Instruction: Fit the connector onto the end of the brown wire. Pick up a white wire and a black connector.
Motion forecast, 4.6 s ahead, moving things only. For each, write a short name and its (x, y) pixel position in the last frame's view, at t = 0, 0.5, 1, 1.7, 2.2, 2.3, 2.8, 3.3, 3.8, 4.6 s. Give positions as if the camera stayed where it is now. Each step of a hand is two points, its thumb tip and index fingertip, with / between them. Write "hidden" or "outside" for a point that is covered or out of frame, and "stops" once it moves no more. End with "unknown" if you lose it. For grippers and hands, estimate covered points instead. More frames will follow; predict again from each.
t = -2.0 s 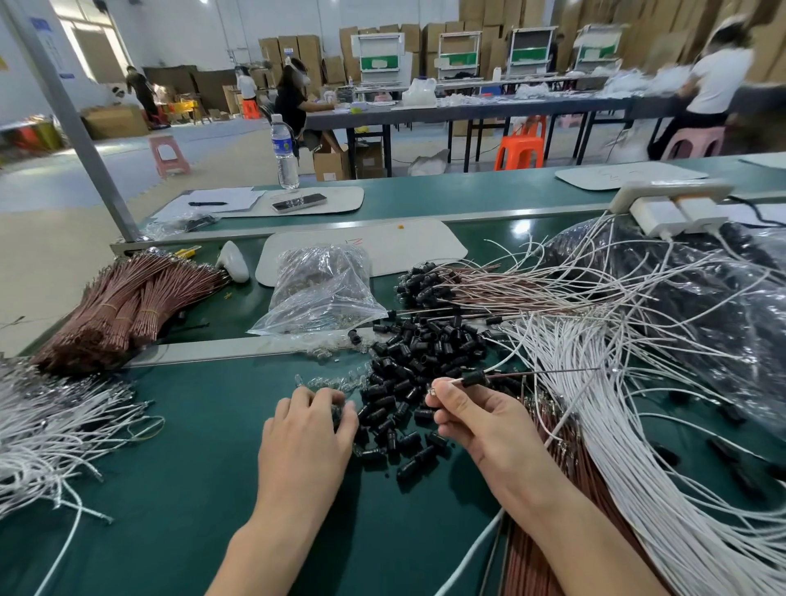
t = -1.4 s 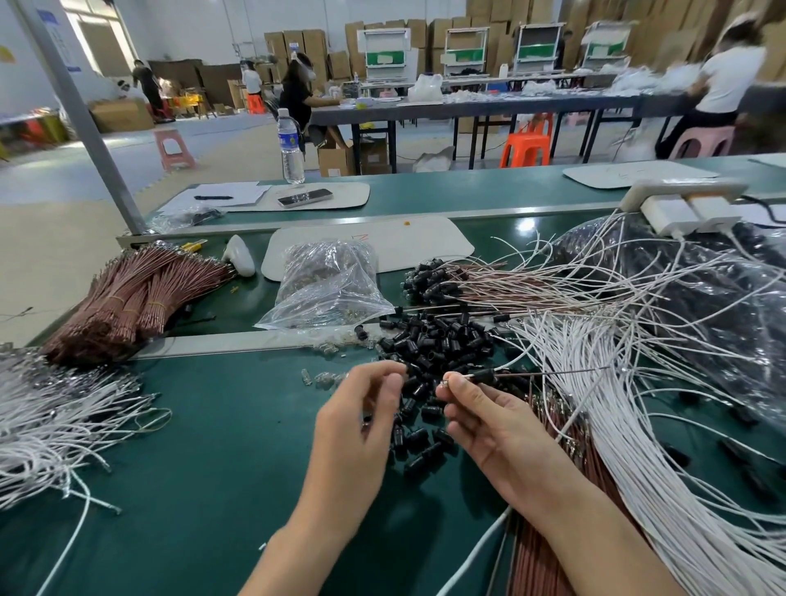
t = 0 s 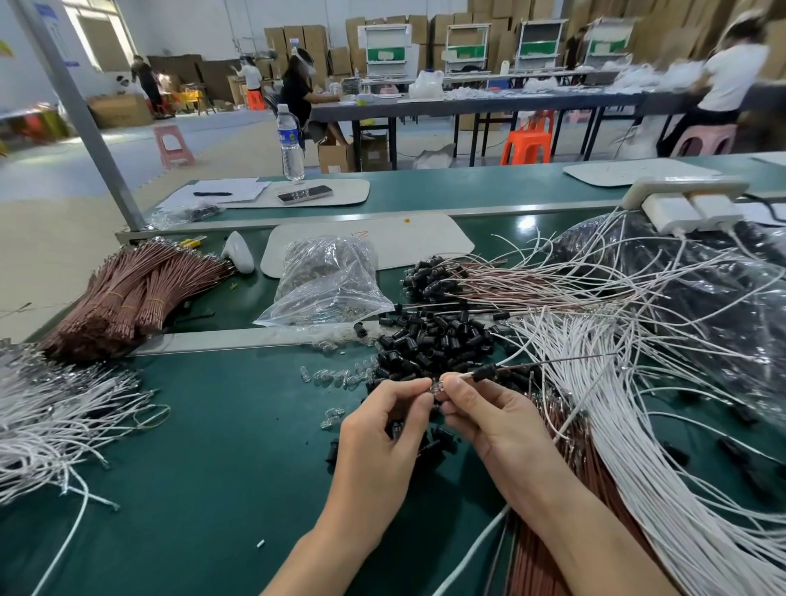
black connector: (484, 372) (481, 379) (470, 378) (456, 367) (430, 389) (430, 390) (411, 397) (399, 399) (370, 359) (452, 289)
brown wire: (534, 362) (531, 376) (520, 372) (510, 357) (507, 380) (505, 379) (512, 384) (507, 381) (464, 340) (529, 298)
white wire: (515, 355) (513, 362) (502, 354) (489, 342) (488, 355) (488, 356) (496, 364) (493, 366) (464, 339) (529, 295)
small clear plastic insert: (436, 387) (434, 392) (426, 391) (417, 382) hidden hidden hidden hidden hidden hidden
left hand: (427, 397)/(432, 382) (436, 404)/(438, 385) (424, 398)/(423, 388) (414, 390)/(417, 386) (420, 399)/(419, 384) (421, 401)/(422, 383) (432, 399)/(430, 390) (417, 394)/(418, 401) (379, 368)/(374, 358) (454, 295)/(450, 290)
right hand: (451, 381)/(435, 378) (445, 382)/(428, 384) (432, 394)/(418, 398) (472, 368)/(455, 355) (445, 383)/(425, 377) (444, 384)/(424, 379) (438, 385)/(429, 377) (445, 379)/(431, 386) (521, 330)/(510, 319) (574, 302)/(574, 287)

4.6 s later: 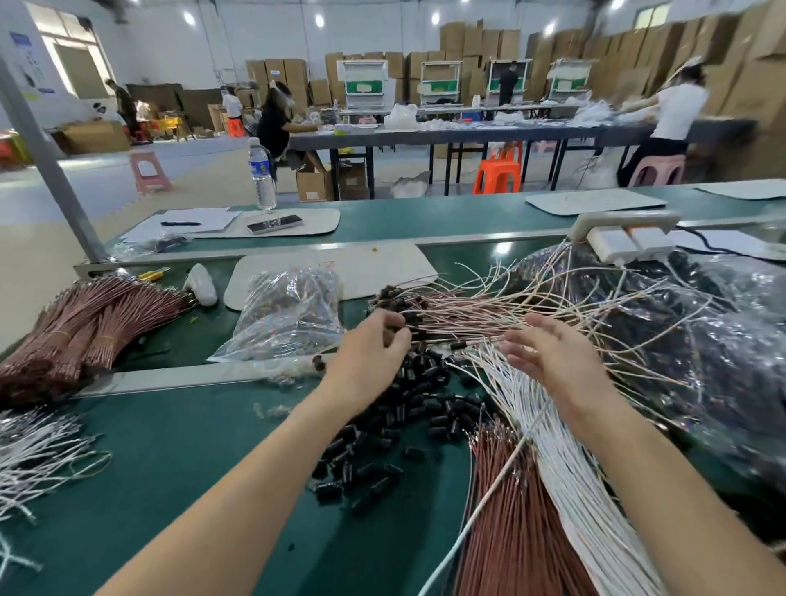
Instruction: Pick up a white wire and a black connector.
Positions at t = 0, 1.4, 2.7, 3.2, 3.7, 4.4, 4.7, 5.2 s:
brown wire: hidden (354, 354) (341, 400) (329, 402) (333, 404) (357, 398) (417, 399) (536, 356)
black connector: hidden (459, 405) (436, 395) (428, 398) (418, 399) (412, 394) (384, 415) (519, 367)
left hand: (407, 328)/(405, 323) (287, 361)/(300, 365) (301, 399)/(306, 396) (296, 400)/(301, 397) (300, 403)/(305, 396) (323, 405)/(332, 399) (361, 425)/(371, 412) (436, 373)/(447, 373)
right hand: (522, 333)/(522, 318) (450, 401)/(453, 383) (427, 406)/(413, 379) (420, 410)/(411, 380) (418, 408)/(409, 382) (417, 410)/(414, 383) (386, 426)/(382, 400) (518, 371)/(508, 349)

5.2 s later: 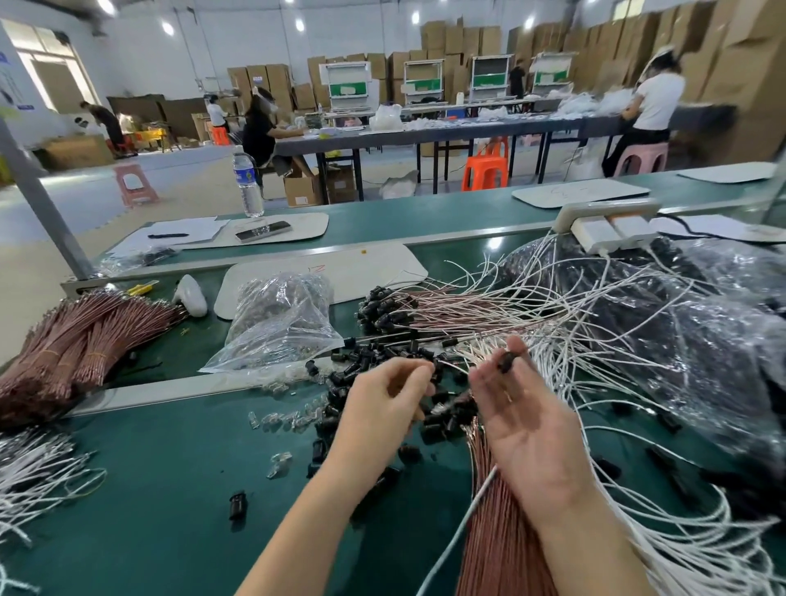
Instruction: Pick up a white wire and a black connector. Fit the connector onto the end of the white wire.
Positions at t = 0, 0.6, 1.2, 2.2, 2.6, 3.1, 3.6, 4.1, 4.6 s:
brown wire: (522, 349) (557, 355) (453, 375) (484, 363) (465, 375) (458, 374) (442, 384) (442, 389) (442, 412)
black connector: (506, 361) (543, 362) (447, 384) (477, 368) (458, 375) (444, 379) (433, 386) (407, 404) (382, 429)
white wire: hidden (490, 355) (332, 356) (298, 455) (262, 454) (265, 453) (262, 457) (261, 467) (269, 474)
left hand: (426, 371)/(437, 371) (475, 352)/(477, 370) (203, 330)/(223, 342) (388, 441)/(386, 448) (346, 422)/(347, 426) (356, 429)/(356, 433) (351, 429)/(352, 436) (350, 425)/(357, 434) (374, 441)/(369, 418)
right hand: (505, 365)/(494, 343) (541, 360)/(537, 338) (447, 389)/(433, 361) (482, 368)/(473, 346) (461, 378)/(454, 357) (450, 385)/(441, 361) (440, 393)/(430, 368) (413, 414)/(400, 387) (389, 425)/(378, 410)

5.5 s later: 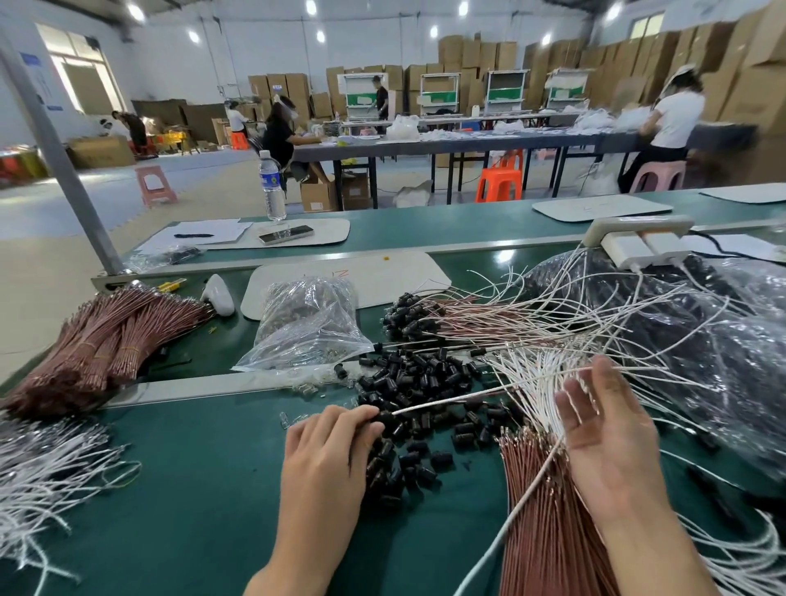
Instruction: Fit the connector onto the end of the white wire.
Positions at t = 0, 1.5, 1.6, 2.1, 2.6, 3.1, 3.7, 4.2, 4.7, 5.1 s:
brown wire: (473, 396) (502, 404) (503, 404) (493, 408) (494, 408) (492, 407) (494, 409) (503, 418) stops
black connector: (383, 420) (443, 412) (442, 413) (437, 420) (439, 420) (436, 421) (432, 423) (449, 430) (460, 422) (453, 427)
white wire: (473, 394) (500, 401) (500, 400) (491, 406) (492, 405) (488, 406) (489, 407) (498, 416) stops
left hand: (377, 425)/(373, 412) (392, 434)/(399, 433) (387, 429)/(396, 435) (388, 436)/(398, 430) (384, 431)/(396, 441) (392, 437)/(402, 437) (390, 440)/(400, 440) (406, 446)/(414, 444) (409, 444)/(416, 440) (407, 450)/(413, 463)
right hand: (598, 363)/(591, 361) (461, 401)/(445, 391) (460, 402)/(443, 392) (453, 408)/(439, 397) (454, 409)/(441, 399) (449, 415)/(438, 402) (446, 413)/(434, 401) (411, 444)/(411, 422) (420, 436)/(421, 409) (413, 445)/(414, 420)

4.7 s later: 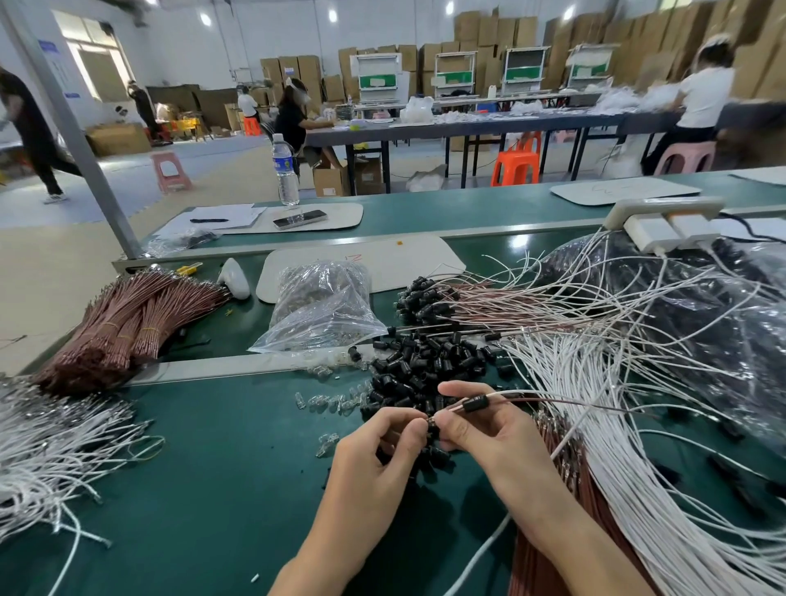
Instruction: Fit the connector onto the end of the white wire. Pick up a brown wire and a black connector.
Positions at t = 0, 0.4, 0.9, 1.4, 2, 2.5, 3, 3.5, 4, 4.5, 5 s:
brown wire: (528, 399) (524, 402) (534, 399) (548, 404) (536, 409) (537, 410) (534, 412) stops
black connector: (475, 403) (468, 408) (491, 397) (500, 396) (485, 403) (486, 410) (486, 414) (484, 417) stops
white wire: (522, 392) (518, 396) (531, 390) (541, 396) (530, 400) (531, 407) (528, 410) (528, 413) (528, 413) (529, 417) (530, 423)
left hand: (424, 423)/(431, 419) (422, 430)/(427, 442) (331, 413)/(334, 423) (359, 421)/(359, 423) (428, 424)/(431, 410) (431, 429)/(434, 416) (433, 433)/(436, 413) (435, 433)/(441, 414) (439, 435)/(439, 418) (438, 432)/(437, 413) (439, 433)/(432, 416)
right hand: (435, 416)/(436, 390) (428, 425)/(429, 400) (454, 407)/(453, 377) (464, 406)/(455, 378) (448, 413)/(445, 399) (448, 418)/(441, 406) (449, 419)/(443, 403) (448, 425)/(441, 408) (449, 424)/(440, 407) (450, 422)/(439, 406) (446, 429)/(438, 413)

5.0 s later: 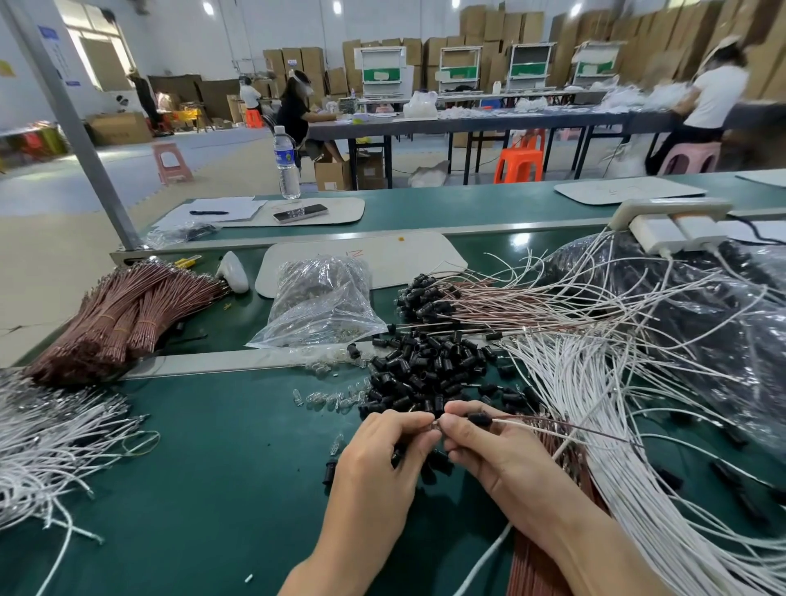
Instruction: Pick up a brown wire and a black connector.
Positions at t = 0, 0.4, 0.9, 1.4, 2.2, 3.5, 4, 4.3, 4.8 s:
brown wire: (534, 419) (518, 392) (516, 399) (513, 407) (503, 408) (498, 406) (488, 403) (428, 363) (490, 278)
black connector: (479, 419) (457, 397) (445, 417) (430, 422) (409, 432) hidden hidden hidden hidden
white wire: (531, 426) (512, 406) (510, 398) (507, 416) (500, 409) (498, 410) (488, 401) (428, 361) (491, 274)
small clear plastic insert: (436, 421) (420, 407) hidden hidden hidden hidden hidden hidden hidden
left hand: (437, 435)/(431, 417) (416, 419)/(420, 407) (433, 432)/(432, 419) (426, 431)/(430, 412) (430, 432)/(427, 434) (411, 414)/(419, 442) (402, 402)/(412, 411) (312, 374)/(320, 382) (426, 246)/(415, 250)
right hand: (445, 431)/(437, 414) (466, 399)/(443, 386) (448, 400)/(431, 424) (438, 411)/(419, 424) (445, 409)/(430, 415) (442, 412)/(427, 422) (443, 402)/(430, 401) (497, 356)/(483, 344) (530, 255)/(532, 272)

